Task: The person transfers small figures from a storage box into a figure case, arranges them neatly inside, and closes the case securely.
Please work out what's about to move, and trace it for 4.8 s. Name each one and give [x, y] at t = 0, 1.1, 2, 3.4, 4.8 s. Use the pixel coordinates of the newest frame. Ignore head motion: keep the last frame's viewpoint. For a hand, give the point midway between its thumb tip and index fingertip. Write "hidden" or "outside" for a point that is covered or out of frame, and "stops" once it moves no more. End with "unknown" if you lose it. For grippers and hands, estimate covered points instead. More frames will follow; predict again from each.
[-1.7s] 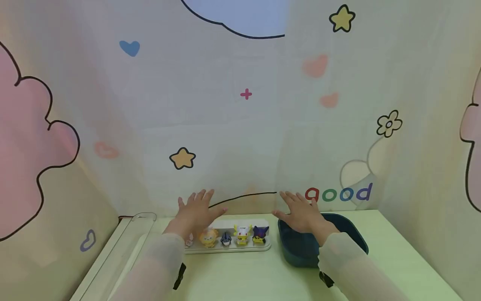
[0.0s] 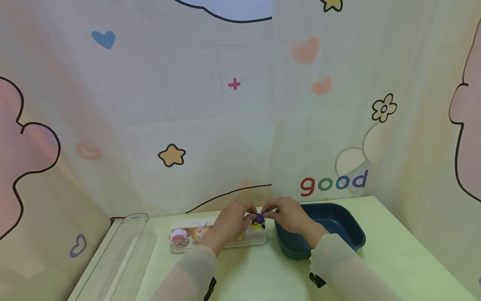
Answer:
yellow figure with purple hood: [259, 222] [274, 210] [286, 213] hidden hidden
left hand: [259, 211] [272, 196] [283, 201] [289, 224] [290, 232]
right hand: [265, 211] [276, 195] [286, 200] [289, 215] [289, 219]

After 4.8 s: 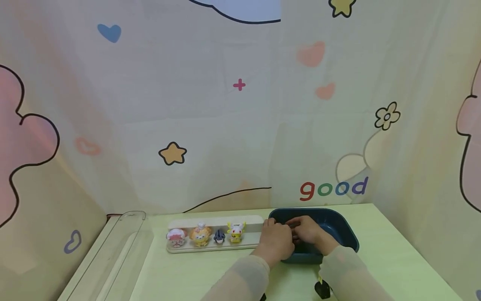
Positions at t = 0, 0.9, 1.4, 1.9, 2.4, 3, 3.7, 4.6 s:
yellow figure with white hood: [236, 233] [236, 233] [236, 233] [236, 233] [239, 231] [242, 230] [248, 216] [261, 211]
left hand: [288, 236] [287, 225] [266, 211] [242, 214] [239, 225] [242, 228] [253, 210] [259, 202]
right hand: [288, 223] [293, 218] [284, 208] [258, 214] [245, 223] [245, 224] [251, 211] [268, 203]

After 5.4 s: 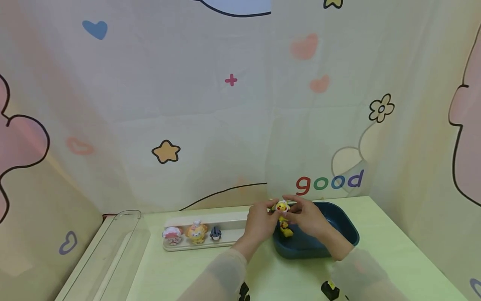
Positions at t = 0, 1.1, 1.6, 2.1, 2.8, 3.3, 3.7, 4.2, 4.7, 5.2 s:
yellow figure with white hood: [282, 208] [300, 219] [301, 226] stops
left hand: [280, 201] [294, 216] [295, 229] [297, 226] [268, 211] [217, 216] [197, 224] stops
right hand: [281, 201] [297, 211] [297, 217] [297, 215] [278, 207] [237, 218] [212, 223] [204, 227] stops

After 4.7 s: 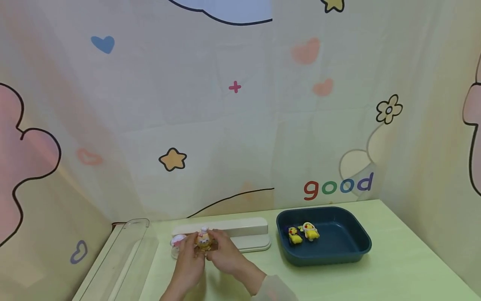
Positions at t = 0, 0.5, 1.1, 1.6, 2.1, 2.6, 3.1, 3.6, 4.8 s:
orange figure with chef hat: [204, 240] [204, 240] [207, 229] [212, 224] [220, 221] [229, 217] [262, 212] [294, 210] [330, 227]
left hand: [205, 234] [205, 233] [207, 226] [211, 220] [218, 216] [228, 211] [259, 206] [289, 202] [326, 211]
right hand: [212, 238] [213, 236] [217, 225] [221, 219] [229, 213] [238, 209] [266, 204] [295, 201] [328, 216]

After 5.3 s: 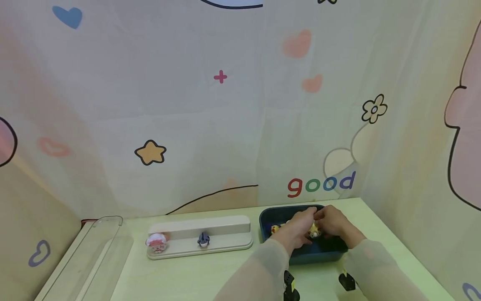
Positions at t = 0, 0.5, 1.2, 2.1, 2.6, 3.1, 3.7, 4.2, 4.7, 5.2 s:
small dark blue figure: [204, 240] [204, 240] [204, 240] [204, 240] [204, 240] [204, 241] [222, 226] [258, 217] [275, 226] [283, 239]
left hand: [311, 207] [311, 205] [295, 198] [228, 216] [201, 233] [208, 233] [228, 222] [261, 212] [274, 219] [280, 236]
right hand: [312, 217] [313, 215] [294, 202] [238, 220] [214, 231] [210, 235] [225, 223] [259, 214] [275, 223] [282, 236]

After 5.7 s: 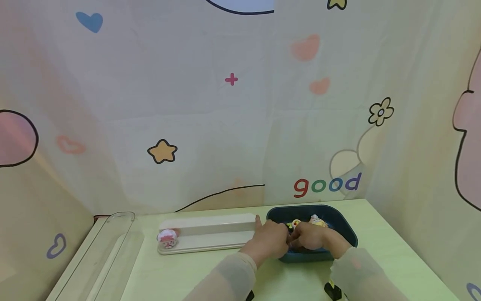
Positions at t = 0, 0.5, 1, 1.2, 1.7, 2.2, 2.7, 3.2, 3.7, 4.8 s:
pink figure with white cap: [168, 238] [168, 238] [168, 238] [168, 238] [168, 238] [168, 238] [168, 238] [171, 237] [175, 234] [187, 230]
left hand: [286, 241] [286, 239] [285, 231] [276, 224] [236, 220] [167, 222] [174, 227] [176, 230] [179, 227] [191, 223]
right hand: [288, 239] [290, 239] [293, 235] [288, 226] [251, 218] [196, 224] [184, 228] [182, 231] [186, 226] [196, 223]

